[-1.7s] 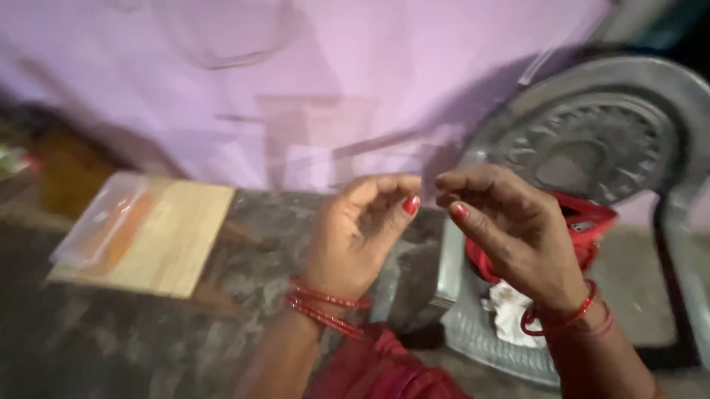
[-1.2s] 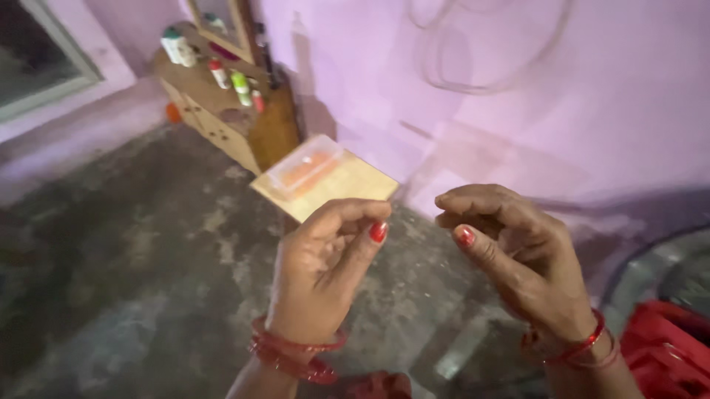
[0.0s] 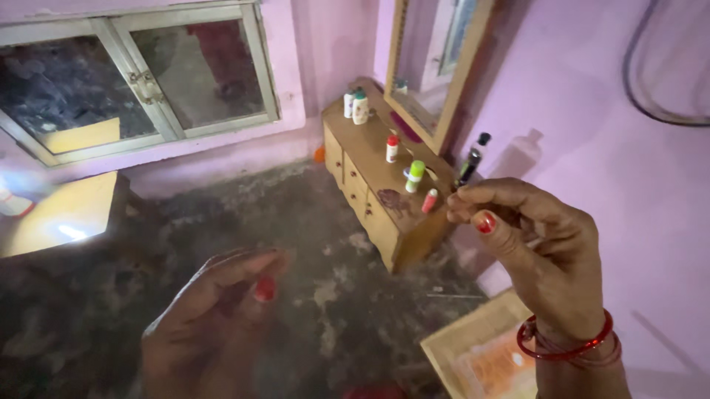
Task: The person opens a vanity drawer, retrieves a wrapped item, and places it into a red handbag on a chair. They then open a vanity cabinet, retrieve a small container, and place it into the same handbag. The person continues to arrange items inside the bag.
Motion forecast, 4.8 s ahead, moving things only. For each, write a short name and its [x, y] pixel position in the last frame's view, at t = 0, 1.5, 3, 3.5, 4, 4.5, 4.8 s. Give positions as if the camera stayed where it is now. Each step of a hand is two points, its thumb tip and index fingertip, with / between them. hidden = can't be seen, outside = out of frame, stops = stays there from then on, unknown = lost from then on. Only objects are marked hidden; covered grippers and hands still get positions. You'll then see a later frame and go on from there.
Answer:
left hand: [267, 285]/[272, 259] [258, 1]/outside outside outside [327, 77]/[335, 74] [340, 139]/[351, 138] [343, 165]/[361, 161]
right hand: [477, 218]/[469, 192] outside outside outside [338, 69]/[343, 67] [353, 138]/[357, 139] [350, 170]/[353, 171]

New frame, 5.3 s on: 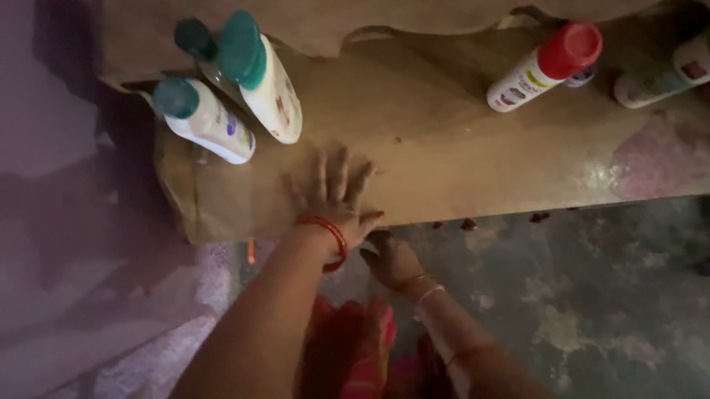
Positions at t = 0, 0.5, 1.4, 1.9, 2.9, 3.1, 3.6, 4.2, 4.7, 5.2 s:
wooden vanity cabinet door: hidden [326, 286] [296, 272] [292, 290] [257, 267] [271, 260] [291, 225] hidden hidden hidden
left hand: [381, 214]/[369, 163] [384, 213]/[372, 163] [312, 185]/[334, 166] [298, 230]/[300, 204] [298, 278]/[288, 271] [307, 283]/[298, 272] [396, 223]/[384, 211] [431, 136]/[413, 164] [484, 197]/[458, 148] [580, 225]/[625, 176]
right hand: [363, 251]/[361, 232] [366, 332]/[366, 327] [303, 352]/[301, 319] [303, 351]/[297, 314] [329, 330]/[321, 313] [352, 330]/[343, 305] [447, 288]/[448, 262] [483, 226]/[478, 215] [495, 253]/[494, 245] [535, 227]/[534, 222]

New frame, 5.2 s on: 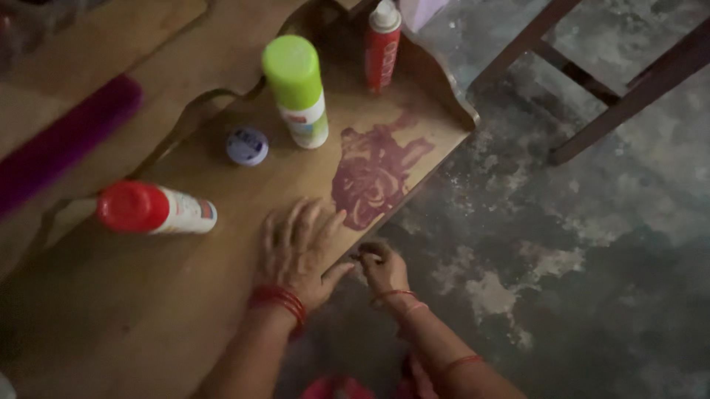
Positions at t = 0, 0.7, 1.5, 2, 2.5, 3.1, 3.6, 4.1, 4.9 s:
wooden vanity cabinet door: hidden [422, 193] [444, 220] [521, 218] [574, 196] [601, 184] [658, 180] stops
left hand: [349, 264]/[339, 208] [365, 274]/[398, 258] [362, 296]/[390, 288] [368, 298]/[371, 287] [360, 301]/[364, 289] [355, 305]/[358, 296] [362, 309]/[359, 299] [358, 313]/[353, 300] [344, 312]/[342, 304]
right hand: [366, 252]/[367, 244] [382, 246]/[382, 239] [440, 277]/[434, 268] [569, 248]/[534, 245] [557, 250]/[571, 222] [605, 205]/[612, 187] [424, 303]/[414, 276] [409, 311]/[400, 294] [406, 311]/[399, 294]

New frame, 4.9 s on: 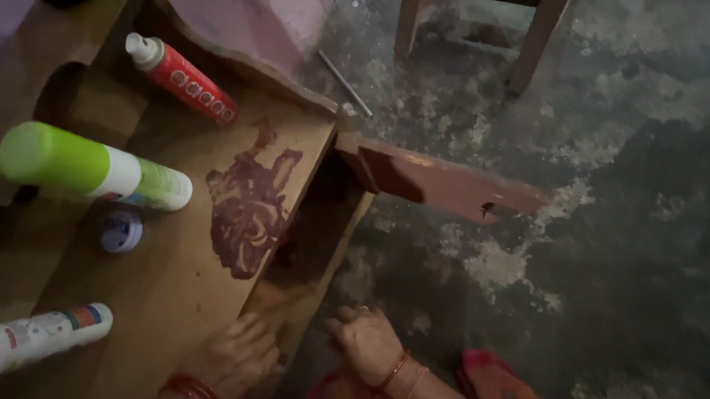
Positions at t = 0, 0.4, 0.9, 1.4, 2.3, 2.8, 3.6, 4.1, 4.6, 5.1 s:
left hand: [267, 362]/[265, 353] [275, 384]/[255, 377] [278, 387]/[258, 374] [283, 374]/[265, 356] [283, 350]/[259, 343] [277, 343]/[275, 336] [296, 364]/[277, 356] [290, 344]/[292, 315] [292, 342]/[289, 312] [287, 343]/[278, 316]
right hand: [335, 346]/[325, 327] [334, 339]/[332, 326] [344, 321]/[333, 299] [329, 340]/[330, 329] [334, 318]/[322, 284] [350, 299]/[340, 275] [334, 291]/[337, 286] [354, 290]/[349, 260] [383, 299]/[384, 270] [387, 297]/[388, 269]

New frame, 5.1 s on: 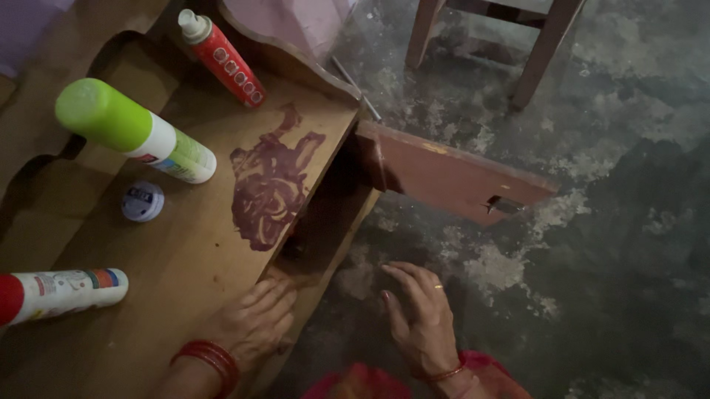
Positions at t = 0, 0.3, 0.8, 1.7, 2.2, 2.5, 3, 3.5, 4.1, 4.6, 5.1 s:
wooden vanity cabinet door: [453, 175] [453, 175] [453, 175] [453, 175] [453, 175] [453, 175] [453, 175] [453, 175] [453, 175] [453, 175] [508, 112]
left hand: [288, 338]/[282, 311] [289, 346]/[284, 314] [279, 331]/[283, 313] [283, 328]/[283, 315] [282, 307]/[287, 295] [296, 296]/[299, 289] [360, 302]/[357, 291] [356, 298]/[353, 292] [361, 297]/[360, 285] [427, 323]/[417, 252] [454, 306]/[435, 251]
right hand: [386, 295]/[388, 267] [387, 296]/[389, 268] [390, 303]/[388, 274] [393, 321]/[391, 304] [382, 311]/[380, 297] [363, 294]/[351, 272] [325, 239]/[323, 228] [313, 236]/[311, 228] [307, 239]/[296, 220] [430, 312]/[429, 268] [507, 170]/[554, 79]

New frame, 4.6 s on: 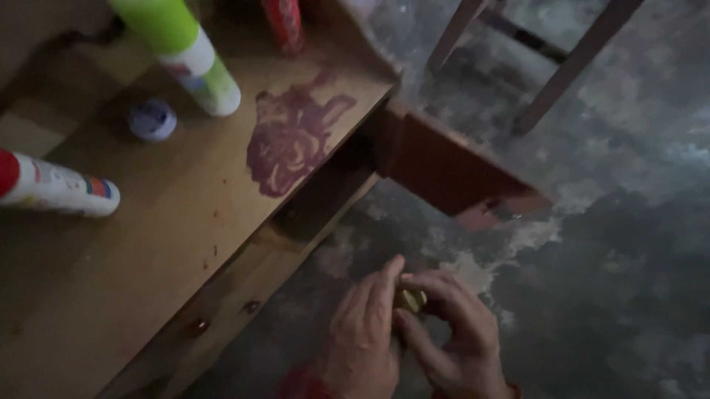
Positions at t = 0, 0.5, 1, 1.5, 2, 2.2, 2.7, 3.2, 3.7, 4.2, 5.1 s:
wooden vanity cabinet door: [460, 168] [475, 162] [440, 173] hidden hidden hidden hidden hidden hidden hidden hidden
small bottle with gold cap: [409, 304] [415, 298] [393, 388] hidden hidden hidden hidden hidden hidden hidden hidden
left hand: [392, 322]/[396, 258] [428, 308]/[421, 259] outside/[401, 340] unknown
right hand: [400, 312]/[406, 274] [481, 202]/[533, 139] outside/[399, 375] unknown

